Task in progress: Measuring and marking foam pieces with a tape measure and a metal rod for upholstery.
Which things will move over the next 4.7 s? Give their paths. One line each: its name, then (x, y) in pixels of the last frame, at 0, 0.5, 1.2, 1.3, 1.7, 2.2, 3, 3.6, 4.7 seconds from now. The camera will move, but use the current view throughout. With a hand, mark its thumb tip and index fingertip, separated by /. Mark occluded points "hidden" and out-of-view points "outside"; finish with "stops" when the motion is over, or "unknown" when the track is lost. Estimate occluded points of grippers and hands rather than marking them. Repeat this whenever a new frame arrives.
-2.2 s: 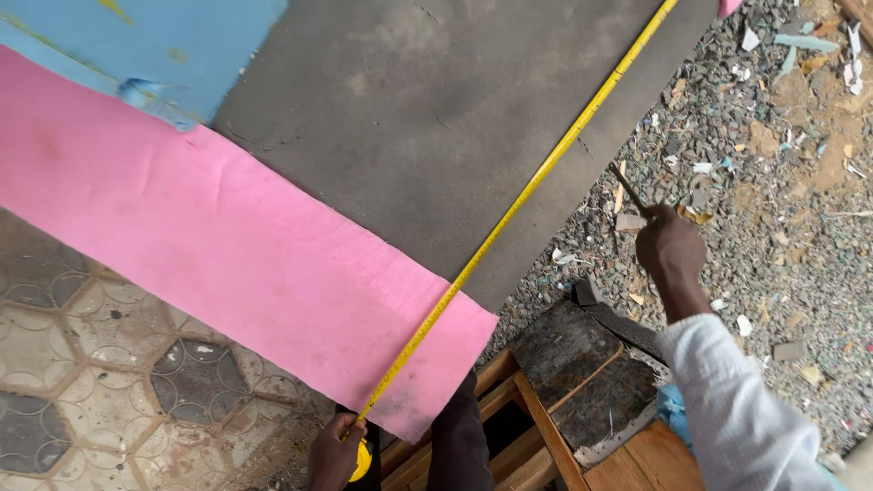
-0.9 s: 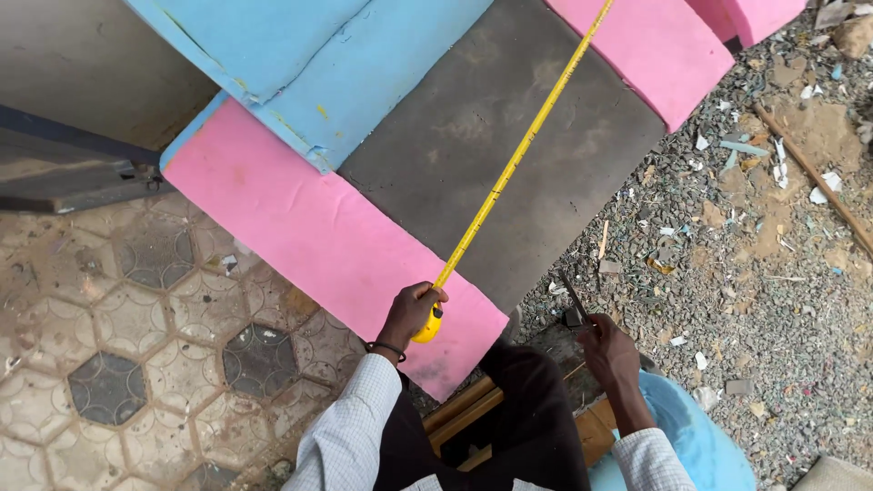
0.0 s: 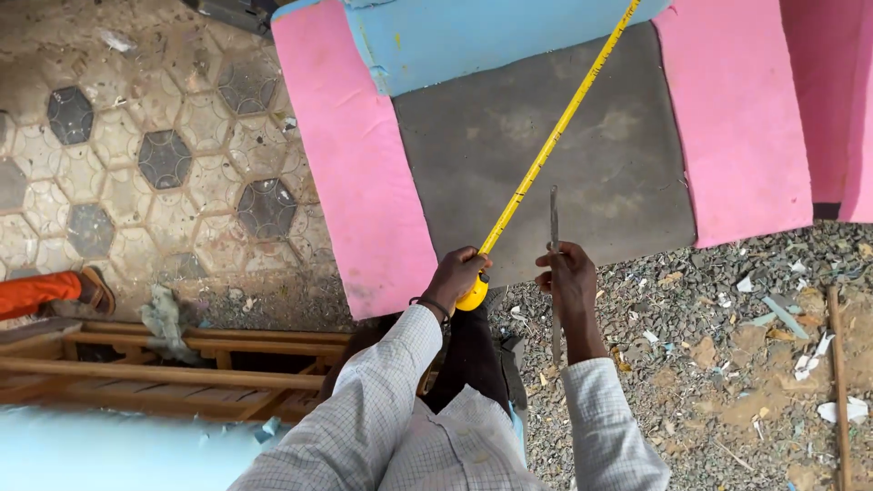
yellow tape measure: (472, 292) (458, 320) (501, 325) (554, 321) (614, 333) (520, 309) (497, 268) (472, 266) (474, 269)
thin flat metal rod: (555, 266) (517, 236) (533, 229) (571, 213) (581, 227) (505, 223) (507, 205) stops
left hand: (488, 255)/(491, 263) (477, 278)/(481, 290) (504, 280)/(517, 292) (549, 276)/(564, 286) (592, 291)/(613, 300) (506, 281)/(516, 285) (477, 257)/(478, 259) (458, 258)/(456, 260) (460, 259)/(458, 261)
right hand: (553, 252)/(549, 248) (499, 210)/(495, 217) (508, 220)/(509, 224) (546, 215)/(551, 216) (569, 240)/(567, 243) (495, 226)/(498, 231) (504, 215)/(505, 213) stops

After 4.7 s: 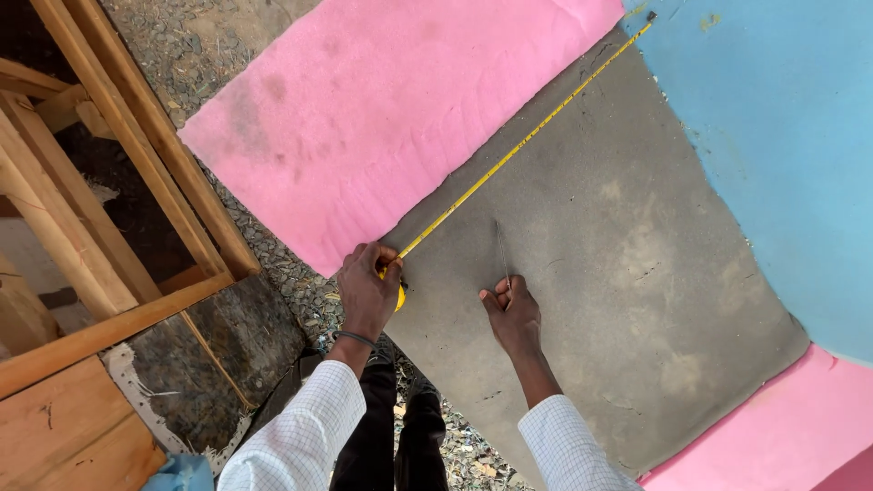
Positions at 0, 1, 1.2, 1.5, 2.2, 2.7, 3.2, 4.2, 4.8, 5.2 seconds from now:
yellow tape measure: (397, 293) (396, 294) (398, 294) (397, 293) (385, 267) (384, 266) (389, 263) (394, 289) (365, 318) (340, 331)
thin flat metal rod: (507, 277) (506, 279) (508, 282) (504, 279) (504, 279) (512, 293) (459, 246) (447, 248) (451, 238) (455, 239)
left hand: (400, 262)/(395, 260) (398, 262)/(393, 261) (397, 262)/(392, 260) (398, 261)/(392, 260) (389, 258)/(387, 255) (391, 258)/(387, 257) (394, 254)/(390, 254) (396, 255)/(393, 255) (365, 288)/(359, 285) (349, 293)/(348, 293)
right hand: (486, 294)/(497, 294) (488, 286)/(494, 294) (495, 290)/(500, 295) (497, 286)/(498, 294) (504, 282)/(498, 292) (492, 281)/(497, 289) (431, 233)/(430, 236) (418, 231)/(418, 233) (422, 229)/(425, 230) (425, 226)/(428, 228)

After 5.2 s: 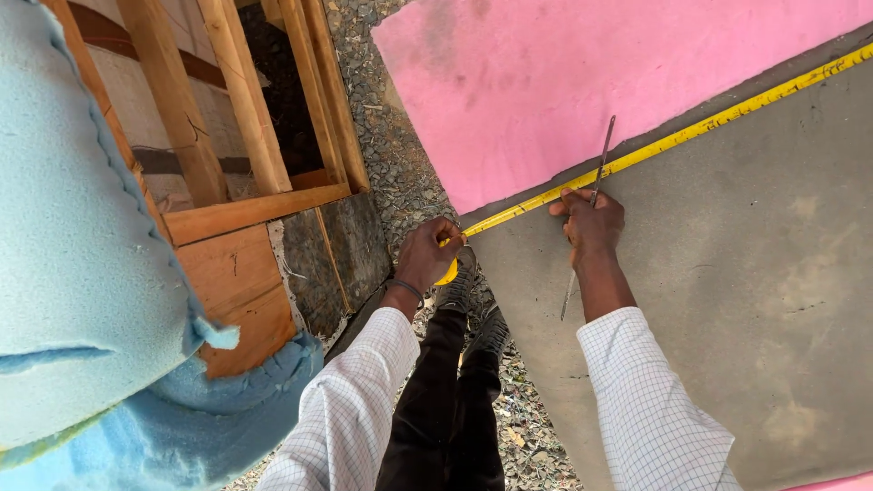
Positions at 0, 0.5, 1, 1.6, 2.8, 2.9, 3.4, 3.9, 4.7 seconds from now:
yellow tape measure: (446, 270) (436, 271) (437, 272) (441, 270) (409, 281) (408, 282) (409, 280) (408, 281) (459, 264)
left hand: (462, 237)/(460, 236) (454, 236)/(455, 233) (454, 238)/(458, 229) (455, 238)/(462, 218) (434, 254)/(432, 251) (433, 253)/(432, 252) (433, 254)/(434, 251) (433, 256)/(436, 253) (480, 227)/(476, 231)

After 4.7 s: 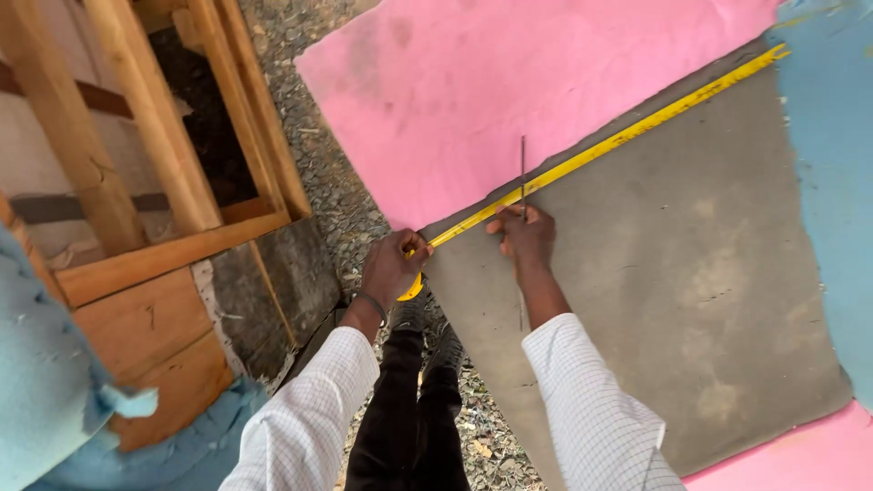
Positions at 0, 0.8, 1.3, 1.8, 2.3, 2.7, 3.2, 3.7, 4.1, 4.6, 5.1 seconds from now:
yellow tape measure: (411, 285) (415, 286) (415, 286) (417, 287) (417, 287) (417, 288) (416, 287) (415, 289) (413, 288) (422, 338) (478, 414)
thin flat metal rod: (522, 225) (601, 222) (631, 212) (634, 213) (642, 204) (639, 203) (641, 204) (647, 200) (663, 241) (512, 368) (544, 452)
left hand: (428, 246)/(425, 251) (430, 247)/(425, 250) (429, 248)/(425, 251) (430, 248)/(425, 251) (431, 248)/(426, 250) (431, 249)/(426, 252) (429, 248)/(425, 250) (429, 248)/(426, 252) (430, 251)/(426, 254) (447, 302)/(440, 310) (503, 378)/(496, 382)
right hand: (499, 213)/(498, 211) (601, 222)/(597, 224) (634, 219)/(626, 214) (634, 219)/(628, 214) (646, 212)/(639, 205) (643, 210)/(637, 204) (644, 212)/(639, 207) (649, 210)/(643, 205) (664, 250)/(658, 243) (506, 373)/(506, 368) (536, 459)/(534, 454)

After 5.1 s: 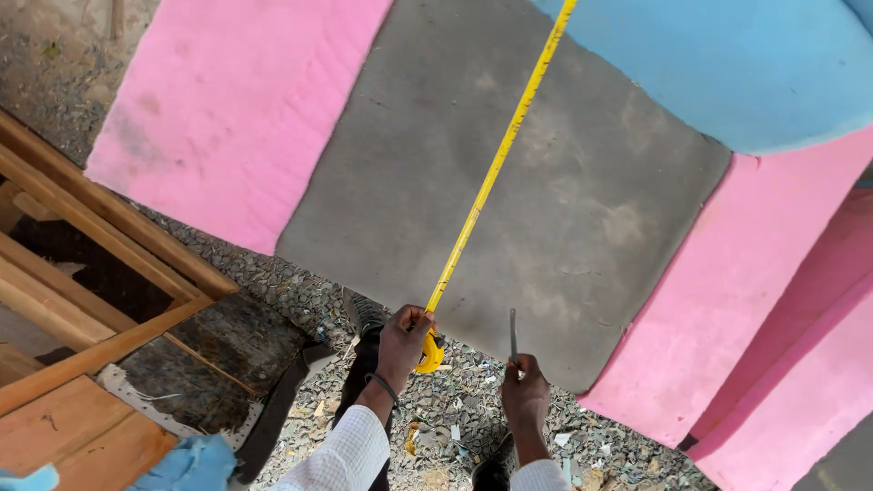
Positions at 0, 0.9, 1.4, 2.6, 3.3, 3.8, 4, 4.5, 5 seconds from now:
yellow tape measure: (428, 355) (583, 439) (571, 424) (587, 414) (588, 416) (584, 414) stops
thin flat metal rod: (514, 355) (712, 439) (701, 339) (685, 339) (690, 342) (688, 342) (687, 341) (686, 338) (705, 318)
left hand: (432, 314)/(430, 320) (584, 404)/(581, 406) (569, 388)/(564, 391) (584, 385)/(581, 391) (590, 388)/(585, 391) (578, 385)/(577, 391) stops
right hand: (510, 364)/(508, 362) (714, 449)/(708, 446) (701, 349)/(694, 344) (687, 347)/(680, 344) (690, 349)/(683, 346) (689, 347)/(683, 344) (688, 346)/(682, 343) (687, 344)/(682, 342) (705, 323)/(698, 318)

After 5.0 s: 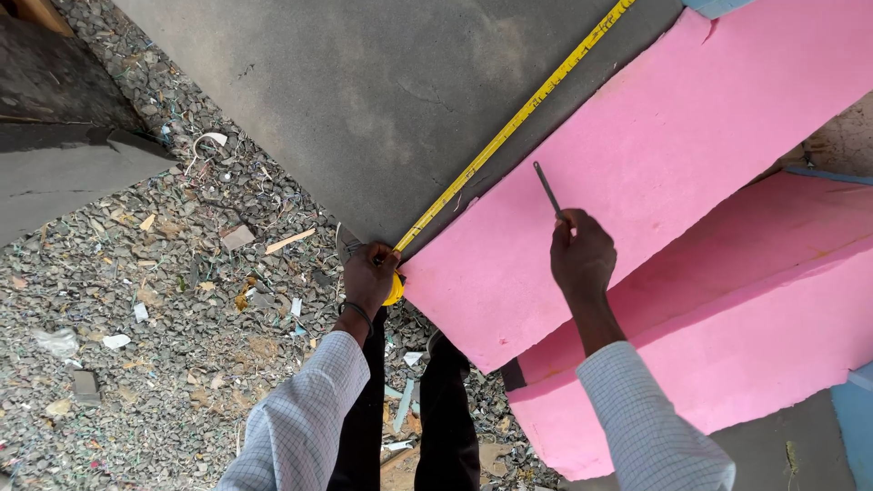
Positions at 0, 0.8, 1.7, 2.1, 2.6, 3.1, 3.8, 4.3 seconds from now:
yellow tape measure: (393, 289) (392, 287) (391, 290) (391, 290) (385, 290) (351, 299) (269, 267) (322, 274)
thin flat metal rod: (563, 221) (610, 183) (634, 197) (623, 202) (600, 247) (527, 317) (427, 261) (452, 306)
left hand: (400, 256)/(398, 262) (406, 257)/(405, 263) (401, 253)/(397, 258) (401, 253)/(398, 258) (396, 254)/(395, 260) (373, 260)/(366, 266) (306, 211)/(318, 232) (365, 220)/(376, 242)
right hand: (561, 225)/(558, 220) (575, 167)/(568, 161) (593, 178)/(585, 174) (586, 180)/(579, 175) (574, 222)/(570, 216) (508, 295)/(506, 304) (423, 261)/(420, 265) (441, 313)/(442, 303)

